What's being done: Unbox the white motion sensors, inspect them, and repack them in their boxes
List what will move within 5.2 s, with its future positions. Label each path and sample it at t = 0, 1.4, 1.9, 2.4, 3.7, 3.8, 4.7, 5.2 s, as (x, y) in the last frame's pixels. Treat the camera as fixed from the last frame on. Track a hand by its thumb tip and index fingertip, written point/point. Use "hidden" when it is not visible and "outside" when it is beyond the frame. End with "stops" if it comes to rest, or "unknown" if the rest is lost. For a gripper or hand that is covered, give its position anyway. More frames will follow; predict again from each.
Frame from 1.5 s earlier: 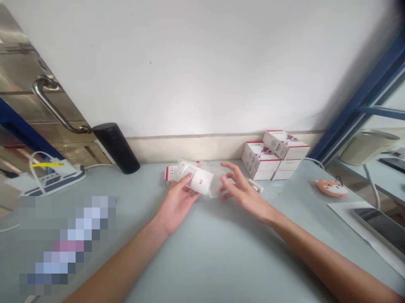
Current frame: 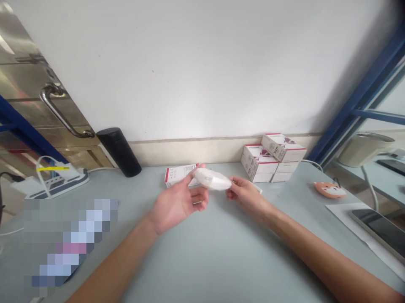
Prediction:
white motion sensor in clear bag: (211, 179) (227, 170) (227, 169) (213, 170) hidden hidden hidden hidden
red and white sensor box: (180, 175) (189, 179) (204, 193) (203, 192) (207, 199) stops
white mounting bracket: (257, 188) (257, 188) (257, 188) (257, 188) (257, 188) (257, 188) (257, 188) (252, 177)
left hand: (192, 179)/(205, 170) (189, 191)/(189, 179) (207, 202)/(212, 182) (208, 196)/(200, 169) (219, 208)/(213, 195) (217, 208)/(213, 193) (204, 194)/(202, 184) (205, 192)/(203, 177)
right hand: (224, 180)/(227, 188) (224, 184)/(235, 159) (220, 185)/(237, 171) (220, 190)/(220, 192) (219, 198)/(210, 187) (219, 199)/(211, 188) (216, 199)/(208, 182) (242, 178)/(235, 175)

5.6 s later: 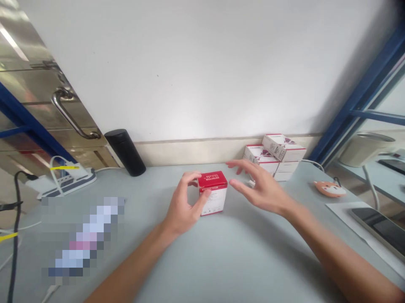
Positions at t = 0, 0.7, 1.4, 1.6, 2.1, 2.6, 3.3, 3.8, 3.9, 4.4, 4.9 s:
white motion sensor in clear bag: hidden hidden hidden hidden (220, 195) (219, 193) (214, 187) hidden hidden hidden hidden
red and white sensor box: (213, 194) (225, 205) (212, 194) (211, 196) (217, 195) (218, 194) (216, 193) (214, 193) (214, 196) (214, 194) (212, 193)
white mounting bracket: hidden hidden hidden hidden hidden hidden (257, 187) (233, 183) (224, 191) (217, 186) (213, 193)
small white plastic joint piece: hidden hidden (234, 189) (222, 191) hidden hidden hidden hidden hidden hidden hidden
left hand: (207, 192)/(202, 178) (222, 218)/(233, 208) (213, 200)/(212, 187) (216, 203)/(216, 194) (220, 207)/(217, 197) (219, 203)/(216, 195) (211, 196)/(206, 177) (214, 200)/(209, 177) (217, 204)/(213, 180) (215, 202)/(211, 179) (213, 200)/(207, 177)
right hand: (230, 185)/(226, 169) (241, 163)/(231, 172) (236, 187)/(227, 188) (226, 194)/(222, 194) (236, 190)/(239, 197) (233, 186)/(233, 179) (260, 188)/(254, 184) (246, 177)/(240, 177) (237, 187)/(227, 187) (230, 195)/(216, 194) (222, 199)/(213, 190)

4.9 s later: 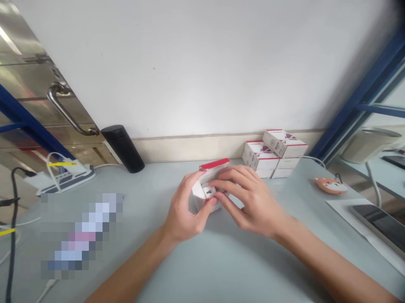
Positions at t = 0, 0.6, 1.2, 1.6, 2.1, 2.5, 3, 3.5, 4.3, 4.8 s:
red and white sensor box: (209, 190) (214, 195) (217, 202) (217, 203) (208, 176) (204, 180) (188, 167) stops
red and white sensor box: (260, 157) (260, 157) (260, 157) (260, 157) (260, 157) (260, 157) (260, 156) (261, 156) (211, 191) (228, 219)
left hand: (210, 198)/(205, 174) (206, 193)/(210, 186) (210, 194)/(199, 175) (207, 192)/(209, 185) (190, 172)/(185, 168) (210, 196)/(212, 175) (187, 177)/(186, 170) (187, 176)/(185, 167) (216, 198)/(204, 172) (229, 219)/(224, 202)
right hand: (220, 196)/(210, 187) (223, 185)/(213, 183) (223, 184)/(220, 181) (224, 190)/(216, 187) (214, 197)/(217, 169) (218, 192)/(210, 179) (256, 160)/(253, 153) (254, 163)/(252, 151) (221, 191)/(217, 171) (231, 170)/(224, 184)

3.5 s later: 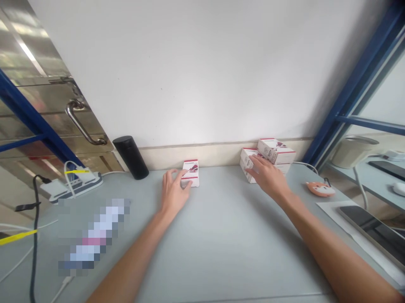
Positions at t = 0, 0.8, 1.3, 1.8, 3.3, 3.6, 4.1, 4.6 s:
red and white sensor box: (254, 162) (212, 190) (224, 210) hidden (215, 193) (214, 192) (212, 189) (213, 187)
left hand: (189, 182)/(187, 173) (216, 200)/(205, 177) (228, 219)/(222, 201) unknown
right hand: (250, 168)/(248, 157) (220, 193)/(216, 175) (228, 174)/(223, 187) (226, 195)/(220, 191) (255, 166)/(255, 168) (242, 174)/(235, 171) (230, 201)/(219, 199) (227, 193)/(223, 188)

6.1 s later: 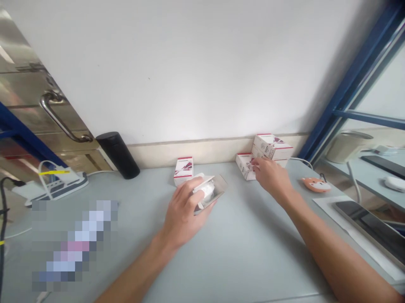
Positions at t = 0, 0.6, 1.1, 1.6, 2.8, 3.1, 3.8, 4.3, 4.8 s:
red and white sensor box: (208, 194) (209, 195) (215, 192) (221, 196) (209, 189) stops
white motion sensor with antenna: (205, 191) hidden hidden (236, 164) (220, 197) (208, 195) (214, 203) (224, 213) (228, 218)
clear plastic bag: hidden hidden hidden (238, 161) (253, 155) (241, 164) (217, 169) stops
left hand: (210, 199)/(207, 195) (212, 200)/(213, 189) (210, 203)/(221, 186) (213, 204)/(213, 179) (214, 201)/(220, 188) (199, 185)/(218, 185) (206, 194)/(221, 188) (213, 201)/(232, 213) (215, 206)/(236, 217)
right hand: (256, 165)/(252, 165) (221, 180)/(219, 180) (225, 172)/(225, 175) (248, 151)/(247, 159) (278, 140)/(281, 144) (241, 163)/(241, 156) (232, 162)/(231, 176) (286, 132)/(281, 143) (309, 126)/(306, 137)

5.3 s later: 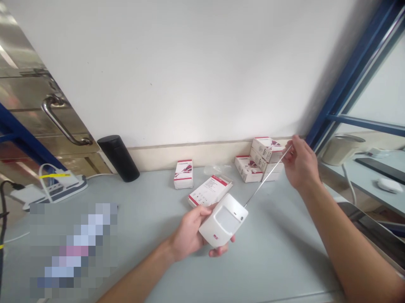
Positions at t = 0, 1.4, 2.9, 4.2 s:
white motion sensor with antenna: (223, 222) (195, 190) (212, 204) (210, 194)
clear plastic bag: (216, 172) (216, 172) (225, 164) (217, 153)
left hand: (212, 209)/(232, 219) (189, 187)/(205, 186) (201, 194)/(212, 179) (202, 188)/(204, 183)
right hand: (292, 135)/(293, 148) (225, 173)/(222, 166) (230, 171)/(216, 189) (222, 176)/(214, 175)

